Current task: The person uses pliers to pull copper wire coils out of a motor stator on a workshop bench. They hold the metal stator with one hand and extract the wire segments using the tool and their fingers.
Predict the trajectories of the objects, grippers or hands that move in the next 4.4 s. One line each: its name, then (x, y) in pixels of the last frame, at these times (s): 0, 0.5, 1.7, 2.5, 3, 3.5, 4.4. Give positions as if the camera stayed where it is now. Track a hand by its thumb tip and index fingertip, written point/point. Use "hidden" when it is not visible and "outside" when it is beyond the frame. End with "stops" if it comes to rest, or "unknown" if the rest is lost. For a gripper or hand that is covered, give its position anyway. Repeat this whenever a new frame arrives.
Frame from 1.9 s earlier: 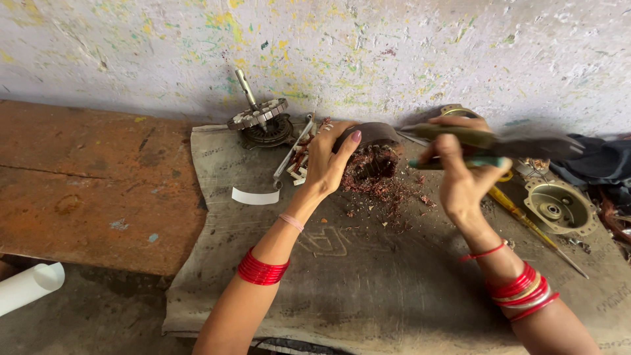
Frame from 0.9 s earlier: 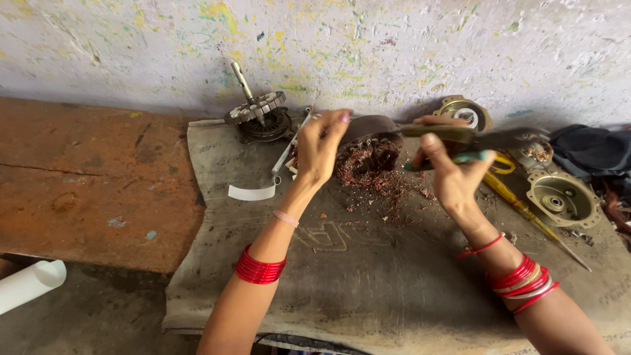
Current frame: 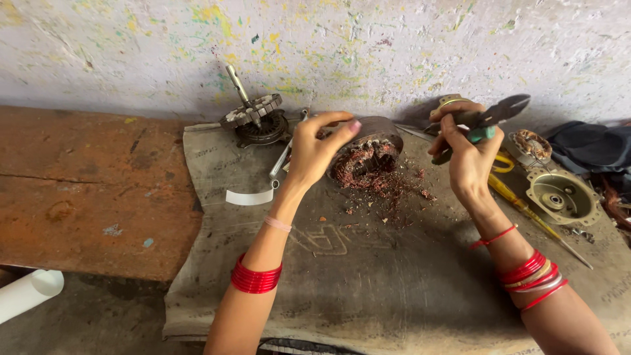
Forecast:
green-handled cutting pliers: (475, 125) (461, 124) (449, 130) (451, 125) (467, 127) (505, 130) (460, 125)
left hand: (356, 129)/(352, 120) (367, 134)/(375, 118) (404, 150)/(372, 114) (373, 169)/(391, 116) (371, 163)/(370, 110) (376, 157)/(374, 100) (377, 154)/(378, 109)
right hand: (445, 116)/(443, 112) (433, 122)/(430, 117) (420, 131)/(417, 127) (425, 128)/(424, 124) (460, 118)/(461, 113) (492, 123)/(500, 110) (441, 120)/(448, 113)

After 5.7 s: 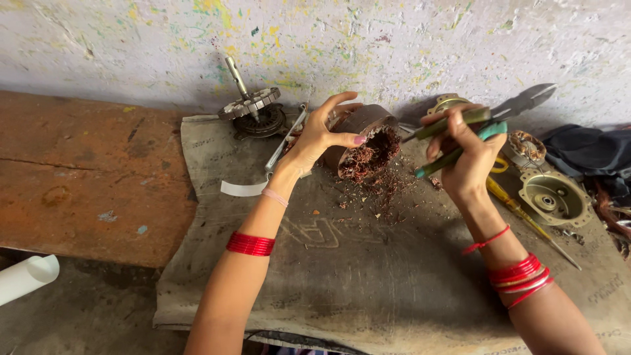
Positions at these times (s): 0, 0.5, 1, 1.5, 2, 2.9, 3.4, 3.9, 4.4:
green-handled cutting pliers: (481, 122) (468, 121) (467, 120) (437, 121) (421, 126) (411, 127) (409, 127) (403, 129) (405, 134)
left hand: (364, 144)/(360, 95) (351, 127)/(346, 105) (351, 125)/(340, 99) (352, 120)/(353, 122) (355, 123)/(356, 120) (361, 131)/(361, 123) (358, 130)/(362, 122) (361, 132)/(363, 129) (363, 133)/(363, 126)
right hand: (457, 112)/(450, 114) (476, 109)/(467, 99) (479, 120)/(453, 100) (427, 131)/(433, 115) (436, 135)/(426, 92) (430, 116)/(412, 94) (428, 120)/(408, 95) (406, 120)/(402, 105) (413, 134)/(412, 109)

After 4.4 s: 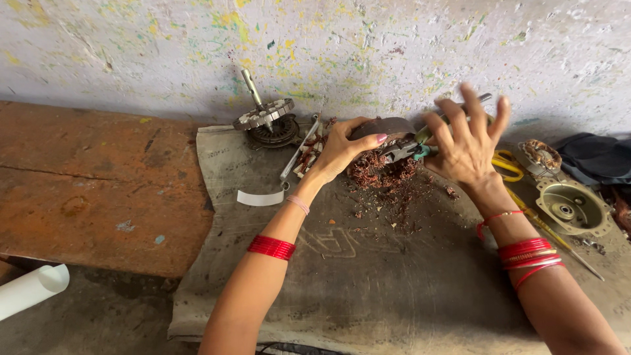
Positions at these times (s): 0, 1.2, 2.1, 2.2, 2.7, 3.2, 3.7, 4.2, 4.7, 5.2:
round metal motor stator with copper windings: (383, 148) (386, 145) (399, 153) (397, 149) (387, 146) stops
green-handled cutting pliers: (422, 142) (427, 148) (440, 167) (440, 162) (440, 150) (437, 137) (431, 139) (437, 136) (430, 140) (431, 138)
left hand: (381, 141)/(380, 134) (382, 140)/(378, 137) (400, 158)/(398, 142) (397, 153)/(393, 141) (384, 139)/(379, 138) (385, 140)/(380, 138) (386, 139)/(380, 139) (387, 140)/(381, 140) (387, 137)/(382, 139) (391, 135)/(387, 135)
right hand: (429, 142)/(429, 118) (434, 142)/(439, 137) (439, 186)/(430, 179) (437, 182)/(439, 171) (455, 153)/(440, 134) (468, 127)/(455, 95) (460, 120)/(448, 93) (468, 113)/(461, 87) (459, 113)/(449, 92) (454, 116)/(447, 101)

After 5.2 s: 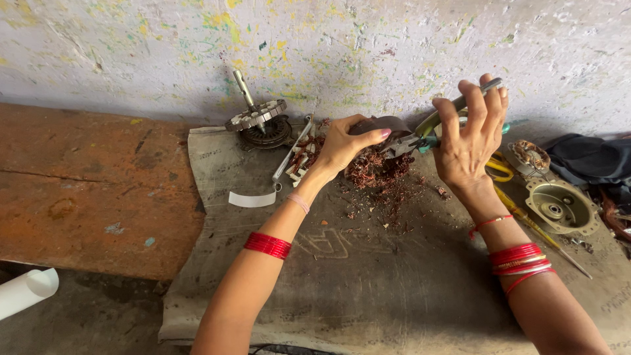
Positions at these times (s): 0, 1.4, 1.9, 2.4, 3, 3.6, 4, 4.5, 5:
round metal motor stator with copper windings: (380, 147) (370, 143) stops
green-handled cutting pliers: (423, 138) (410, 140) (408, 144) (410, 147) (411, 147) (409, 146) (411, 149) (410, 150) (411, 142)
left hand: (384, 136)/(380, 136) (374, 129)/(364, 135) (371, 131)/(363, 127) (374, 139)/(366, 120) (375, 138)/(367, 122) (374, 136)/(366, 119) (374, 141)/(371, 125) (370, 136)/(369, 121) (373, 133)/(366, 121)
right hand: (446, 117)/(439, 101) (426, 130)/(425, 118) (415, 140)/(409, 131) (430, 156)/(402, 135) (426, 153)/(404, 138) (428, 149)/(402, 133) (431, 153)/(405, 142) (426, 152)/(399, 144) (424, 143)/(415, 132)

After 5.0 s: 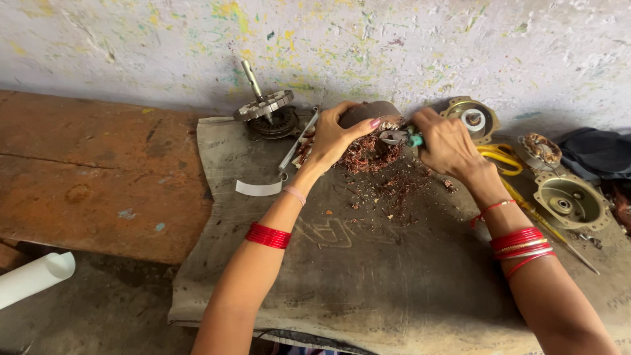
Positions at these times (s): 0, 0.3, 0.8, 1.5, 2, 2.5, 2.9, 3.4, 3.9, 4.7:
green-handled cutting pliers: (414, 136) (431, 143) (418, 125) (410, 130) (411, 135) (414, 140) (414, 160) (429, 155) (434, 125) (428, 126)
left hand: (374, 126)/(368, 115) (368, 128)/(365, 117) (372, 127)/(366, 117) (374, 127)/(367, 118) (373, 128)/(368, 120) (374, 131)/(371, 117) (378, 141)/(379, 121) (363, 127)/(363, 115) (367, 127)/(362, 113) (368, 125)/(362, 106)
right hand: (427, 137)/(418, 126) (433, 120)/(433, 107) (445, 113)/(434, 82) (435, 116)/(425, 87) (425, 120)/(420, 115) (433, 148)/(410, 131) (423, 180)/(411, 184) (419, 168)/(416, 165) (441, 115)/(440, 104) (443, 124)/(437, 91)

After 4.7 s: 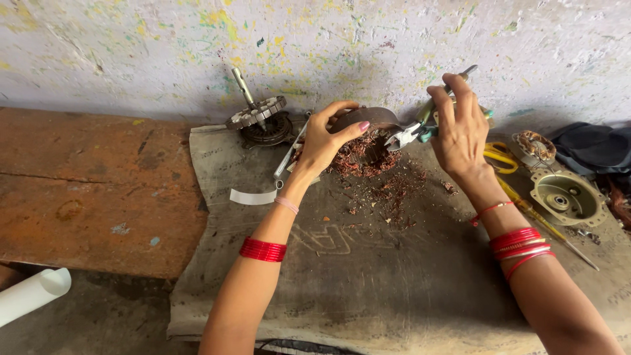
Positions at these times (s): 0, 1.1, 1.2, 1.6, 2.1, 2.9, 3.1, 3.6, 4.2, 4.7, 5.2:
round metal motor stator with copper windings: (367, 138) (366, 138) (368, 137) (378, 139) (379, 141) (380, 142) (376, 143) (372, 140) stops
green-handled cutting pliers: (425, 126) (409, 134) (413, 134) (456, 110) (434, 118) (422, 125) (428, 125) (419, 126) (417, 125) (419, 128) (403, 159)
left hand: (365, 127)/(358, 107) (361, 123)/(354, 99) (358, 123)/(352, 102) (378, 149)/(369, 141) (374, 146)/(369, 137) (358, 128)/(362, 121) (368, 127)/(361, 111) (364, 124)/(361, 112) (366, 121)/(361, 110) (373, 122)/(367, 112) (368, 120)/(364, 110)
right hand: (441, 124)/(434, 91) (418, 110)/(411, 96) (423, 113)/(416, 96) (438, 103)/(437, 96) (415, 125)/(411, 124) (411, 131)/(410, 135) (436, 123)/(428, 103) (447, 105)/(435, 75) (433, 112)/(429, 96) (429, 124)/(422, 115) (416, 132)/(411, 127)

